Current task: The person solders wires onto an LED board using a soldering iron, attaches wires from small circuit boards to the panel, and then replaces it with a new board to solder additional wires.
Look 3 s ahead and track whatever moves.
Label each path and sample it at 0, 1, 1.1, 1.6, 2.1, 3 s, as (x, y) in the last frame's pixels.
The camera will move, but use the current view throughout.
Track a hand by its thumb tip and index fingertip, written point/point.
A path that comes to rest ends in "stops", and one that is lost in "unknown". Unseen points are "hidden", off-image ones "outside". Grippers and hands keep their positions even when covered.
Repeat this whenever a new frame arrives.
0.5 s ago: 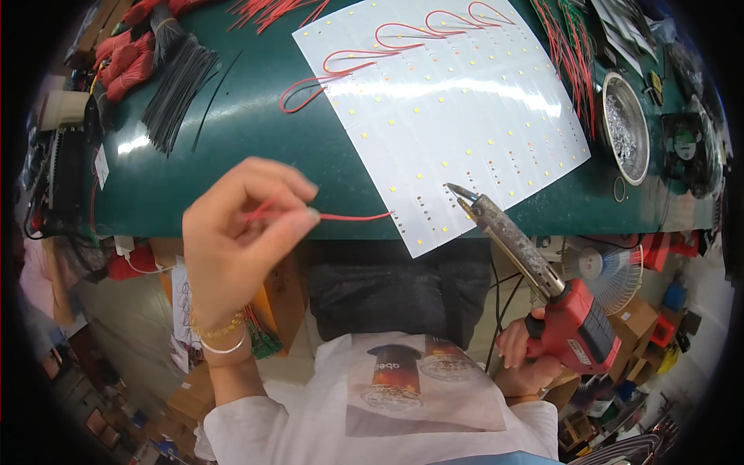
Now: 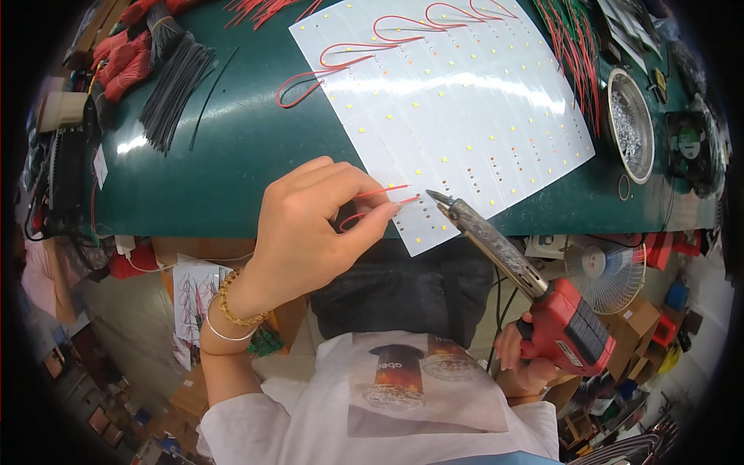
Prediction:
red soldering gun: (546, 305) (565, 295) (562, 299) (564, 300) (574, 287) (556, 295)
thin red wire: (355, 216) (390, 194) (397, 195) (397, 200) (361, 224) (404, 193)
left hand: (381, 206)/(373, 206) (411, 184)/(404, 186) (414, 190)/(404, 192) (411, 189)/(402, 191) (388, 179)/(391, 163) (430, 176)/(427, 181)
right hand: (548, 384)/(522, 303) (569, 369)/(542, 291) (560, 373)/(535, 298) (556, 376)/(531, 302) (574, 361)/(544, 289) (539, 367)/(538, 296)

